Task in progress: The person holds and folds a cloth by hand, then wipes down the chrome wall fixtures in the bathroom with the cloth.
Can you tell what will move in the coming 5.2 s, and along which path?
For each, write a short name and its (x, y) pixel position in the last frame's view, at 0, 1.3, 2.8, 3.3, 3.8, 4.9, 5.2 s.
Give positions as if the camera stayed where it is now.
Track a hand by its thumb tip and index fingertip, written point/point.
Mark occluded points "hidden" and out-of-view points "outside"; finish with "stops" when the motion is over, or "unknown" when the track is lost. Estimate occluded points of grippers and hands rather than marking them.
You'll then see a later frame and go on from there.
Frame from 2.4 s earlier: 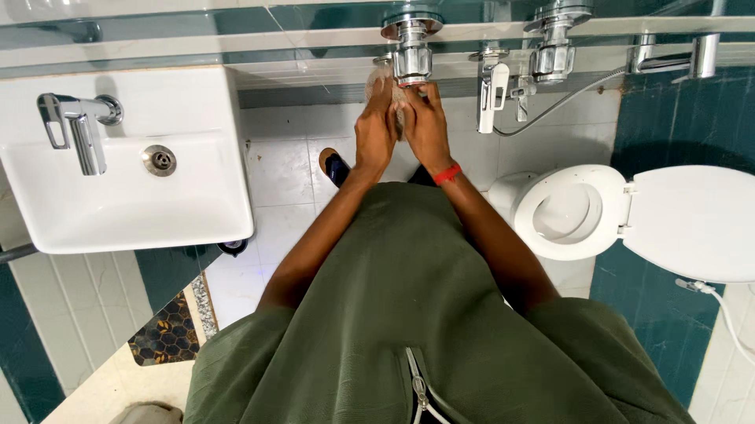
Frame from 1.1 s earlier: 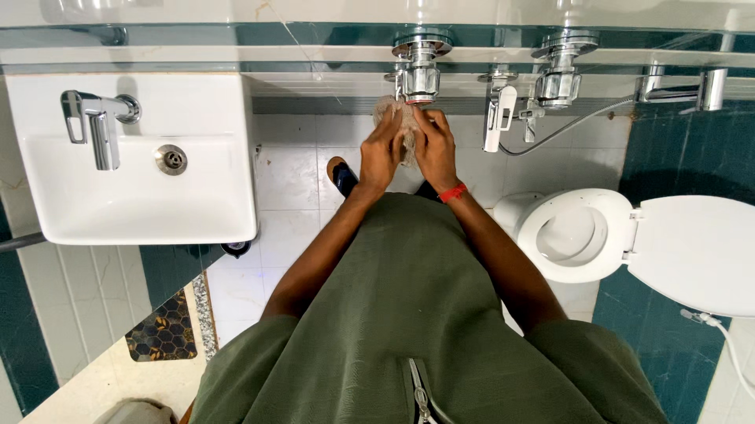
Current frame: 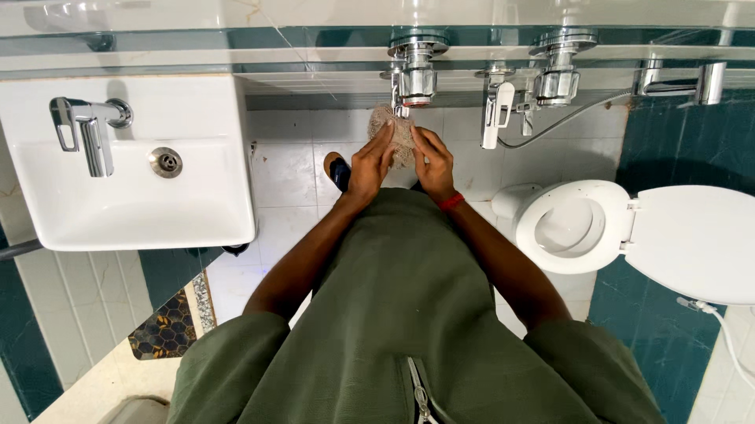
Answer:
beige woven cloth: (395, 134) (406, 149) (469, 120) (466, 89) (477, 97) (479, 135) (475, 147)
left hand: (394, 146)/(392, 120) (403, 162)/(388, 141) (457, 131)/(464, 102) (474, 105)/(479, 70) (473, 109)/(475, 76) (470, 143)/(470, 116) (466, 154)/(466, 131)
right hand: (415, 143)/(411, 123) (424, 145)/(415, 126) (483, 126)/(483, 104) (494, 101)/(492, 97) (486, 101)/(484, 96) (492, 137)/(492, 116) (490, 145)/(487, 127)

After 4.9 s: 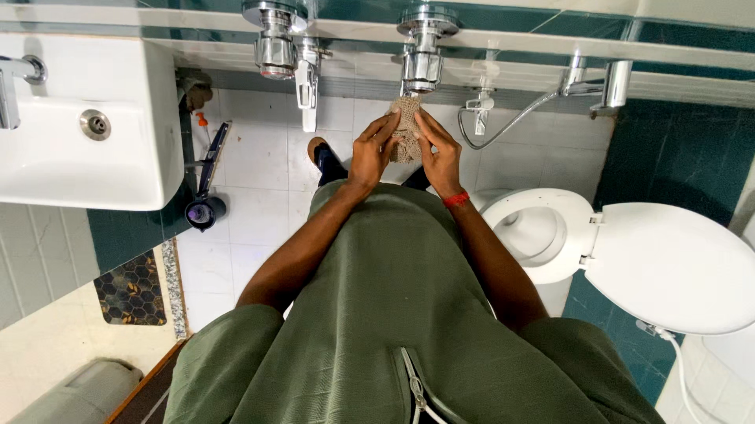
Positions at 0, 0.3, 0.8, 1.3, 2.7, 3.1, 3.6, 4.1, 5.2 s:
beige woven cloth: (406, 130) (406, 143) (402, 135) (396, 128) (401, 145) (396, 125) (405, 113) (413, 130) (402, 87)
left hand: (400, 138)/(399, 110) (398, 149)/(398, 125) (395, 125)/(392, 100) (386, 116)/(384, 92) (383, 143)/(389, 104) (382, 111)/(385, 80) (377, 97)/(388, 78) (388, 130)/(400, 96) (399, 94)/(396, 59)
right hand: (418, 133)/(415, 110) (420, 142)/(416, 123) (410, 126)/(414, 108) (408, 120)/(412, 108) (411, 143)/(418, 117) (407, 119)/(416, 97) (430, 115)/(434, 90) (434, 137)/(433, 112) (414, 93)/(418, 82)

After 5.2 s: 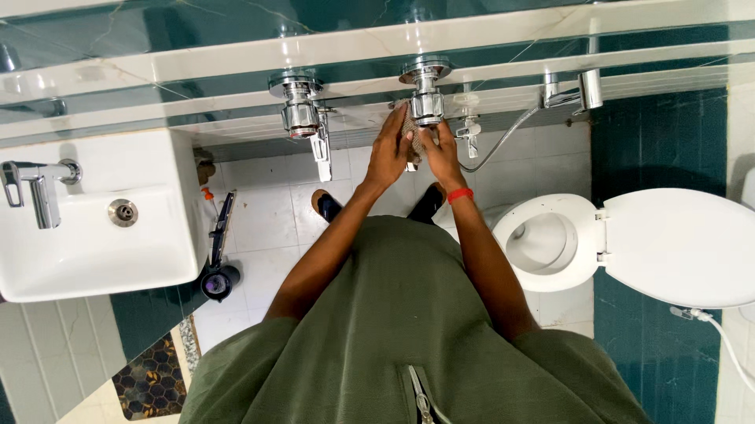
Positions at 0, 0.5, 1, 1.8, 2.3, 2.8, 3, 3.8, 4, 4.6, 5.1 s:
beige woven cloth: (410, 127) (393, 117) (402, 121) (404, 125) (411, 127) (413, 125) (413, 134) (406, 128) (412, 128) stops
left hand: (410, 134)/(402, 106) (396, 137)/(398, 128) (407, 131)/(402, 112) (399, 126)/(395, 106) (401, 140)/(401, 117) (409, 136)/(403, 103) (410, 140)/(409, 108) (412, 137)/(401, 99) (411, 134)/(398, 96) (406, 134)/(400, 99) (405, 150)/(404, 111)
right hand: (422, 130)/(421, 119) (400, 139)/(394, 118) (416, 132)/(415, 128) (412, 125)/(409, 115) (418, 133)/(419, 118) (423, 131)/(421, 114) (422, 133)/(421, 113) (416, 125)/(416, 126) (420, 129)/(415, 121) (420, 132)/(419, 109) (424, 138)/(417, 120)

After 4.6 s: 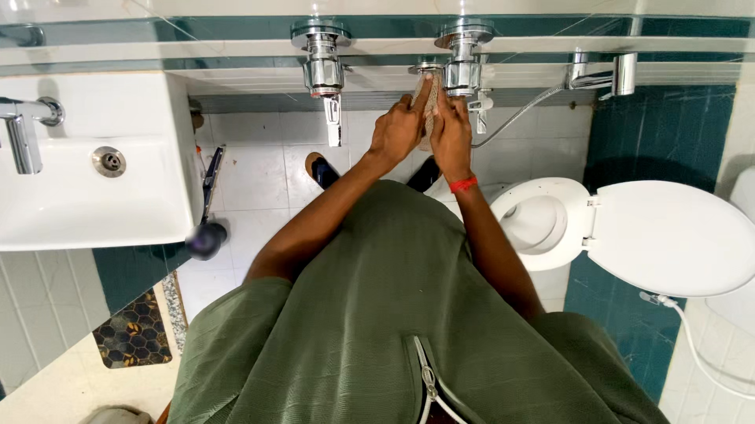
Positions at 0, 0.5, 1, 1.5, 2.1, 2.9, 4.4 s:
beige woven cloth: (431, 108) (428, 113) (428, 116) (432, 125) (433, 129) (435, 134) (438, 136)
left hand: (423, 115)/(421, 76) (420, 132)/(423, 90) (420, 127)/(423, 87) (427, 139)/(423, 98) (428, 131)/(425, 100) (428, 126)/(424, 115) (432, 140)/(440, 108)
right hand: (439, 114)/(440, 88) (442, 121)/(437, 100) (443, 120)/(437, 97) (447, 130)/(439, 109) (449, 123)/(440, 104) (448, 126)/(440, 107) (454, 141)/(453, 112)

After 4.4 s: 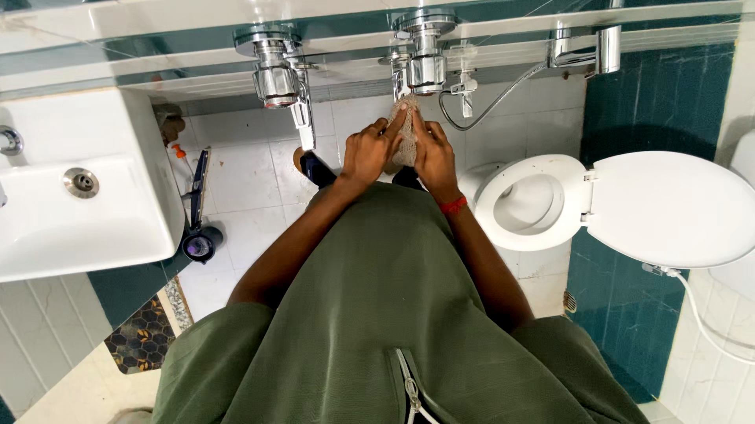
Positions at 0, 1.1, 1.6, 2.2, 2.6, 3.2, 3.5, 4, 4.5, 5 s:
beige woven cloth: (405, 134) (397, 146) (400, 144) (400, 148) (399, 141) (397, 144) (398, 132) (398, 128) (408, 131) (390, 90)
left hand: (400, 139)/(403, 106) (395, 134)/(384, 117) (396, 123)/(385, 106) (398, 127)/(389, 114) (395, 125)/(385, 109) (396, 121)/(389, 114) (390, 115)/(384, 104) (392, 113)/(383, 100) (405, 131)/(391, 110) (396, 89)/(389, 59)
right hand: (421, 139)/(416, 109) (409, 136)/(409, 114) (407, 127)/(408, 105) (412, 129)/(412, 109) (410, 128)/(410, 108) (411, 121)/(411, 99) (412, 115)/(407, 95) (414, 112)/(408, 95) (434, 116)/(433, 92) (398, 83)/(402, 77)

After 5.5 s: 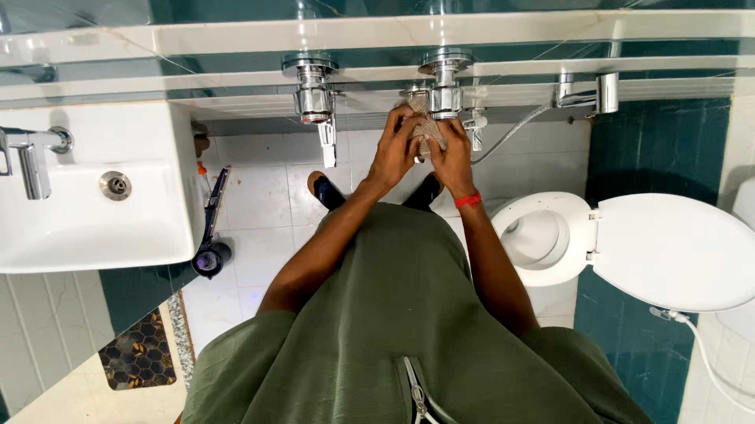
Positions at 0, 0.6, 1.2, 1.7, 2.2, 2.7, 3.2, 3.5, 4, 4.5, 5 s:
beige woven cloth: (422, 125) (415, 117) (417, 125) (416, 126) (417, 158) (420, 164) (417, 162) (417, 137) (407, 128) (406, 128) (439, 116)
left hand: (416, 137)/(420, 117) (411, 139)/(409, 109) (408, 146)/(411, 116) (414, 130)/(413, 105) (410, 165)/(412, 146) (414, 161)/(413, 148) (408, 157)/(408, 144) (404, 155)/(400, 134) (407, 119)/(404, 91) (397, 130)/(398, 92) (413, 138)/(422, 109)
right hand: (428, 135)/(430, 119) (426, 135)/(426, 115) (426, 142)/(426, 114) (424, 132)/(427, 118) (426, 163)/(427, 144) (424, 160)/(432, 141) (426, 157)/(429, 134) (436, 147)/(438, 127) (410, 119)/(417, 110) (411, 127)/(414, 115) (443, 139)/(454, 107)

